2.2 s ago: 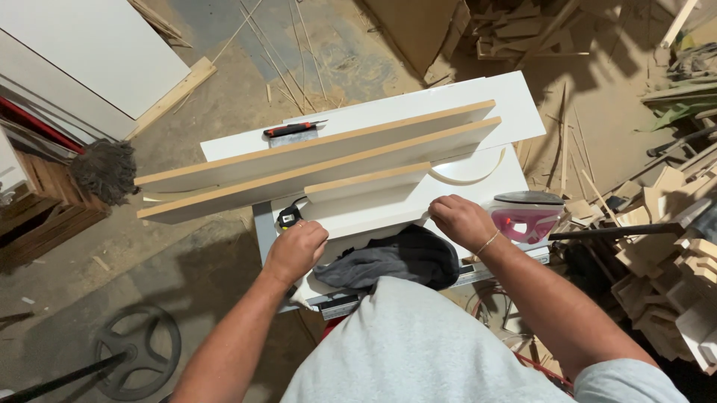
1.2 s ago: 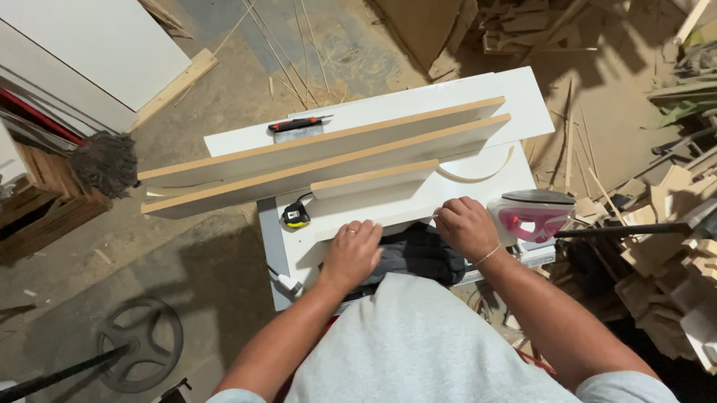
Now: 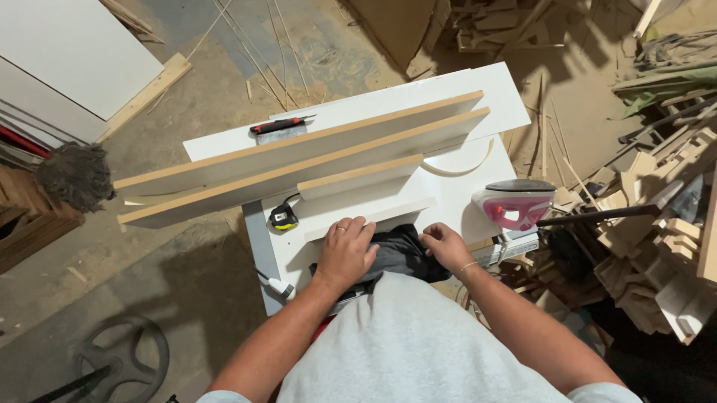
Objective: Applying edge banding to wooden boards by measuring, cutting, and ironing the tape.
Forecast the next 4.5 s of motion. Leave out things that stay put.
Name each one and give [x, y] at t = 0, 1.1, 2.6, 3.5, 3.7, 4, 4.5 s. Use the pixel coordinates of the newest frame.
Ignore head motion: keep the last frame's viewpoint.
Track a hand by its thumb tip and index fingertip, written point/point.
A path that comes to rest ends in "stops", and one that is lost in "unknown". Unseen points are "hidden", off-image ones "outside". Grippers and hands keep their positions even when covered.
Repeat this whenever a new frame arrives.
dark gray cloth: [398, 255] [391, 273] [390, 278] [379, 227] [377, 240] [381, 237] [384, 238]
left hand: [377, 247]/[373, 224] [397, 281]/[386, 283] [346, 310]/[339, 309] [308, 210]/[301, 209] [314, 222]/[304, 211] [332, 240]/[329, 227] [330, 240]/[328, 226]
right hand: [419, 239]/[423, 236] [418, 266]/[417, 266] [467, 288]/[483, 284] [427, 172]/[429, 166] [427, 186]/[428, 175] [439, 208]/[435, 201] [437, 192]/[432, 198]

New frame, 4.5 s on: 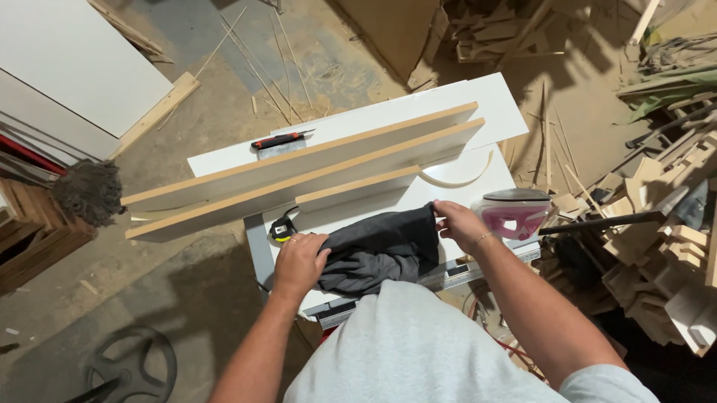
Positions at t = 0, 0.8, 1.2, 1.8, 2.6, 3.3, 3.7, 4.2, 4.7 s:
dark gray cloth: [380, 249] [369, 252] [365, 254] [373, 253] [375, 251] [374, 251] [364, 252] [375, 250] [377, 247]
left hand: [328, 251]/[326, 238] [298, 237]/[298, 241] [288, 243]/[283, 244] [316, 257]/[317, 245] stops
right hand: [434, 202]/[430, 208] [417, 226]/[412, 210] [419, 225]/[415, 210] [419, 224]/[417, 212] [418, 223]/[418, 212] [419, 227]/[420, 208] [376, 269]/[369, 232] [431, 207]/[437, 204] [441, 199]/[439, 201]

